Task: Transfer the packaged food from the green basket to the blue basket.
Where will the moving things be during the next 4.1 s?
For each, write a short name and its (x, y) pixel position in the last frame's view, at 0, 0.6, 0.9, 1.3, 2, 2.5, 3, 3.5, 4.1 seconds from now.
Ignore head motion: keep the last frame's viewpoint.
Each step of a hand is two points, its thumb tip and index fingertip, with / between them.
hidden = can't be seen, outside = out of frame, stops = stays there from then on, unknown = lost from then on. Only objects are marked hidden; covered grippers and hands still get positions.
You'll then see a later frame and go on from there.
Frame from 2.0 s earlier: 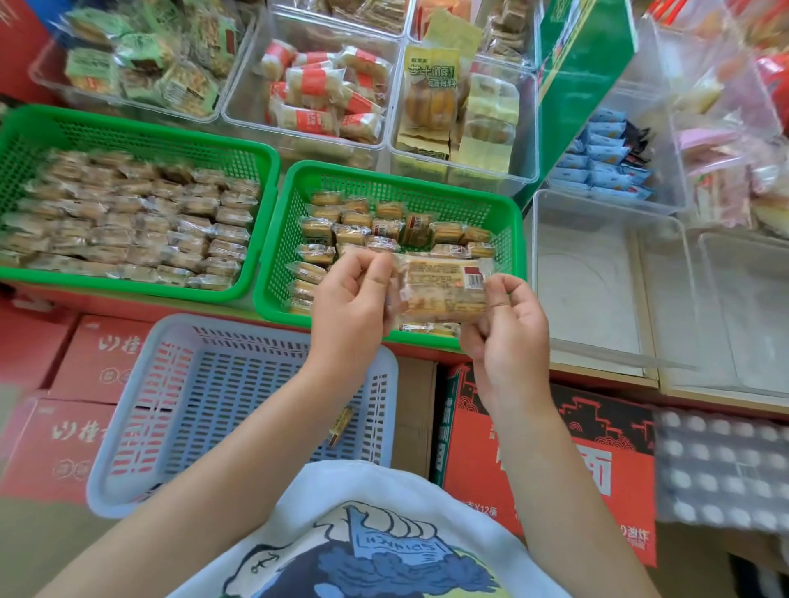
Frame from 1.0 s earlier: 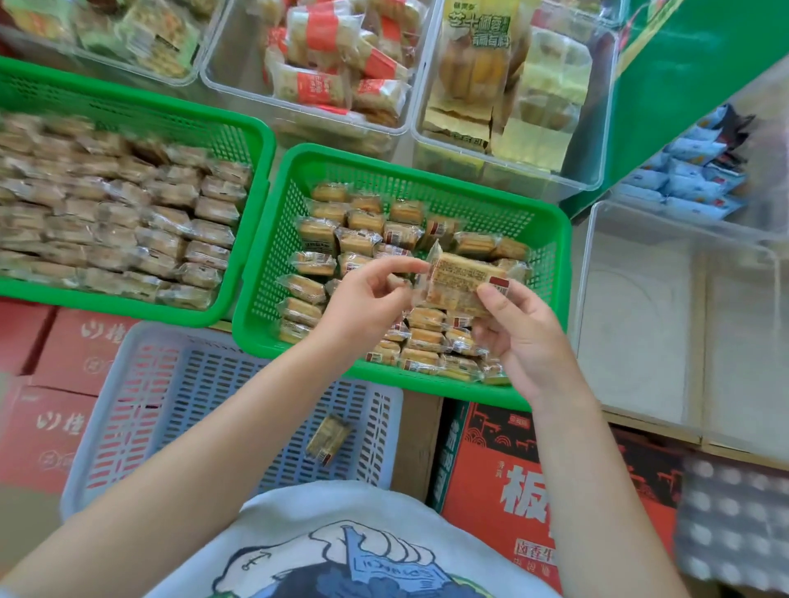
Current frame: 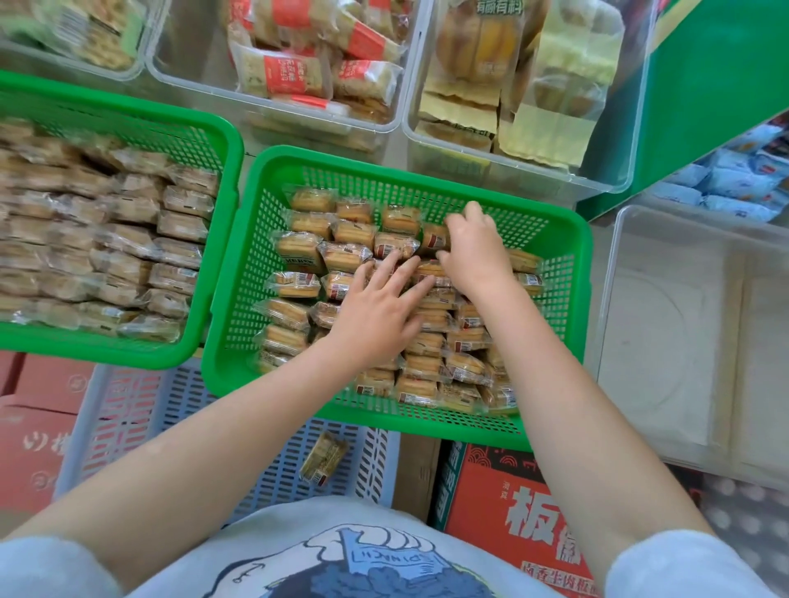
clear-wrapped cake slice packet: hidden (498, 241) (482, 344) (457, 460) (465, 549) (484, 466) (463, 331) (468, 237) (435, 247)
clear-wrapped cake slice packet: (433, 237) (433, 237) (433, 237) (433, 237) (433, 237) (433, 237) (433, 237) (422, 224) (402, 217)
left hand: (423, 311)/(431, 270) (429, 300)/(425, 278) (435, 339)/(444, 304) (387, 441)/(408, 408) (378, 494)/(394, 492) (398, 498)/(412, 457) (366, 316)/(378, 312) (409, 224)/(404, 188) (390, 220)/(389, 197)
right hand: (445, 245)/(451, 228) (503, 258)/(521, 239) (501, 351)/(494, 325) (523, 469)/(500, 456) (560, 555)/(537, 587) (550, 471)/(542, 483) (470, 347)/(486, 318) (483, 251)/(475, 217) (455, 259)/(443, 227)

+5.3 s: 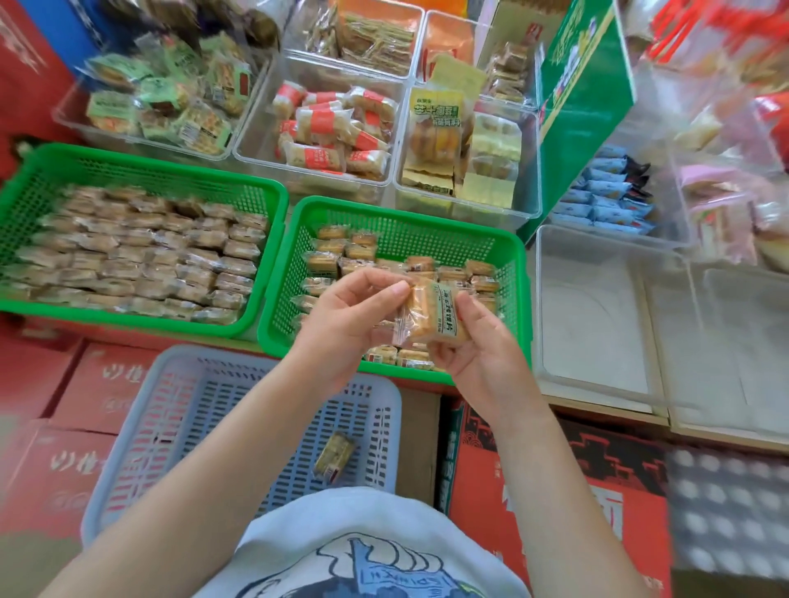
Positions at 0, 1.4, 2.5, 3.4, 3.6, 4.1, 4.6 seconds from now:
clear-wrapped cake slice packet: (419, 274) (419, 274) (419, 274) (419, 274) (386, 270) (404, 248) (418, 270)
clear-wrapped cake slice packet: (430, 312) (426, 320) (399, 225) (393, 250) stops
left hand: (404, 289)/(407, 289) (393, 311)/(394, 322) (370, 277)/(364, 249) (364, 293)/(373, 265) (370, 290)/(377, 269) (376, 291)/(376, 272) (390, 255)/(396, 252)
right hand: (458, 293)/(428, 293) (476, 306)/(469, 312) (411, 236)/(415, 222) (400, 266)/(402, 263) (402, 269)/(398, 269) (419, 250)/(419, 252) (451, 267)/(447, 268)

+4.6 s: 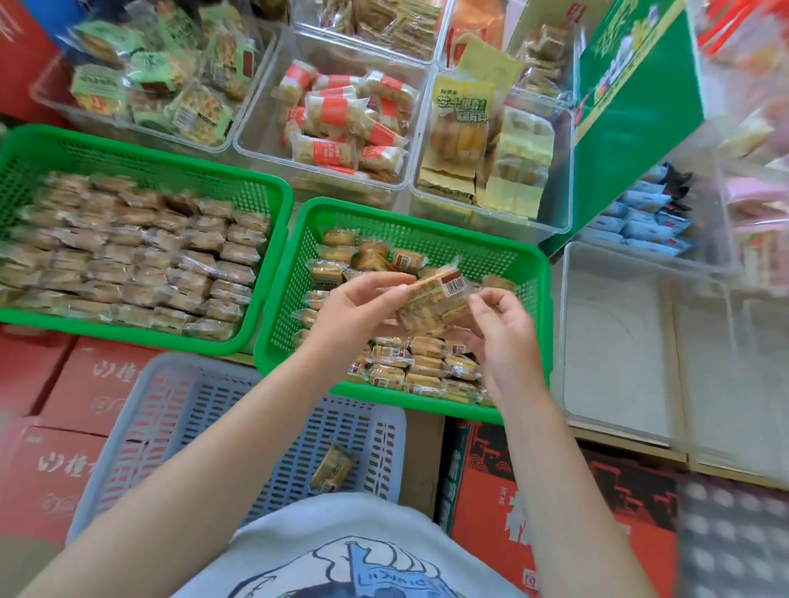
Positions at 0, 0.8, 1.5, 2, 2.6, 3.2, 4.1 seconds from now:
clear-wrapped cake slice packet: (435, 301) (453, 365) (439, 361) (442, 330) (443, 266) (411, 266) (402, 281)
left hand: (406, 288)/(412, 282) (394, 361)/(419, 346) (384, 349)/(394, 347) (414, 386)/(414, 310) (360, 258)/(362, 242) (377, 270)/(379, 256) (387, 306)/(390, 276)
right hand: (473, 300)/(468, 302) (510, 383)/(471, 371) (492, 398)/(489, 388) (488, 343)/(485, 345) (439, 276)/(451, 265) (423, 277)/(426, 259) (410, 301)/(415, 290)

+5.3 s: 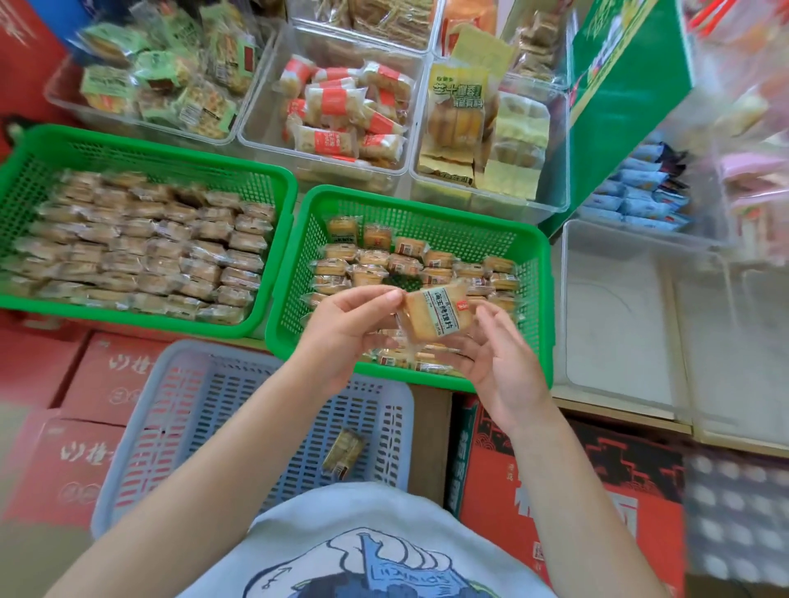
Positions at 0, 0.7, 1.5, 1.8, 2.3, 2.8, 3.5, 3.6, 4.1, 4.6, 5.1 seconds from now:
clear-wrapped cake slice packet: (438, 312) (433, 367) (455, 325) (426, 303) (413, 275) (399, 281) stops
clear-wrapped cake slice packet: (397, 301) (397, 301) (397, 301) (397, 301) (397, 301) (397, 301) (397, 301) (394, 300) (442, 295) (437, 324) (439, 331)
left hand: (399, 299)/(407, 297) (384, 339)/(390, 353) (409, 342)/(415, 351) (391, 328)/(394, 325) (354, 330)/(350, 322) (357, 327)/(350, 330) (373, 327)/(376, 287) (377, 328)/(374, 288) (385, 319)/(382, 293) (398, 312)/(407, 307) (387, 345)/(389, 338)
right hand: (474, 307)/(459, 305) (485, 348)/(482, 358) (504, 317)/(498, 322) (453, 282)/(447, 295) (413, 278)/(417, 263) (407, 298)/(410, 291) (413, 306)/(411, 301) (409, 304)/(408, 300) (481, 300)/(475, 294) (469, 322)/(462, 322) (490, 340)/(483, 336)

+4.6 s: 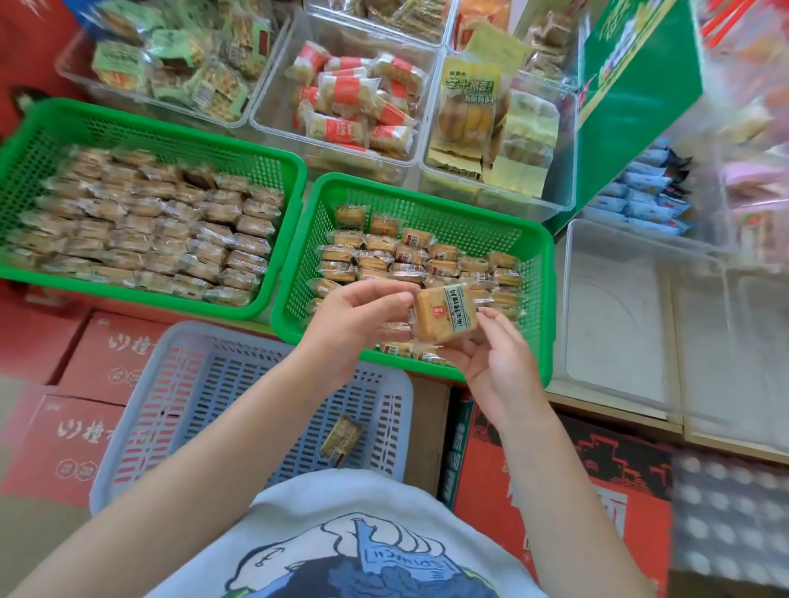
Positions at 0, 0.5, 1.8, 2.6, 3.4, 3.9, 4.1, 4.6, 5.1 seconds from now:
clear-wrapped cake slice packet: (445, 312) (447, 320) (418, 271) (402, 290) stops
clear-wrapped cake slice packet: (399, 310) (399, 310) (399, 310) (399, 310) (408, 296) (439, 321) (443, 336) (430, 334) (431, 325)
left hand: (408, 299)/(417, 294) (395, 331)/(396, 325) (376, 321)/(375, 287) (373, 314)/(370, 281) (371, 313)/(369, 282) (422, 308)/(423, 300) (389, 309)/(390, 304) (406, 352)/(396, 332) (387, 336)/(384, 333)
right hand: (475, 312)/(469, 312) (498, 330)/(491, 326) (426, 282)/(433, 264) (421, 311)/(414, 298) (438, 292)/(431, 298) (469, 320)/(461, 315) (485, 337)/(481, 335) (474, 353)/(467, 352) (474, 347)/(466, 350)

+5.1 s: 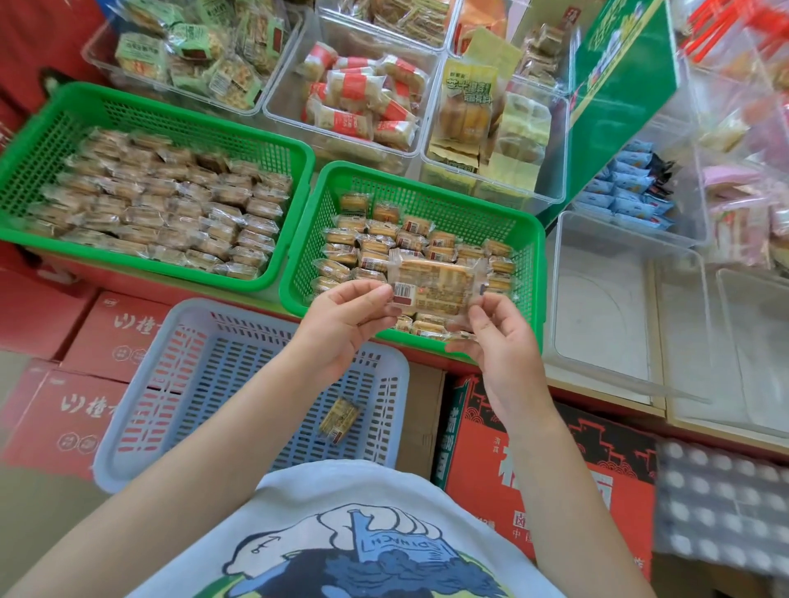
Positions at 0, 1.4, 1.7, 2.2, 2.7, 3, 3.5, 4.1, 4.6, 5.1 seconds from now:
clear-wrapped cake slice packet: (432, 286) (409, 315) (392, 331) (343, 390) (344, 377) stops
clear-wrapped cake slice packet: (398, 303) (398, 303) (398, 303) (398, 303) (398, 303) (398, 303) (397, 303) (416, 288) (403, 293) (386, 311)
left hand: (391, 293)/(388, 292) (385, 310)/(386, 284) (387, 354)/(385, 333) (307, 391)/(304, 385) (343, 310)/(343, 303) (358, 311)/(353, 302) (368, 321)/(359, 299) (369, 321)/(360, 294) (369, 277)/(379, 274) (342, 295)/(351, 301)
right hand: (470, 307)/(462, 308) (435, 314)/(434, 311) (424, 319)/(421, 321) (361, 392)/(360, 389) (360, 347)/(359, 353) (414, 290)/(410, 291) (419, 309)/(412, 297) (441, 288)/(438, 291) (436, 297)/(430, 294) (432, 303)/(425, 309)

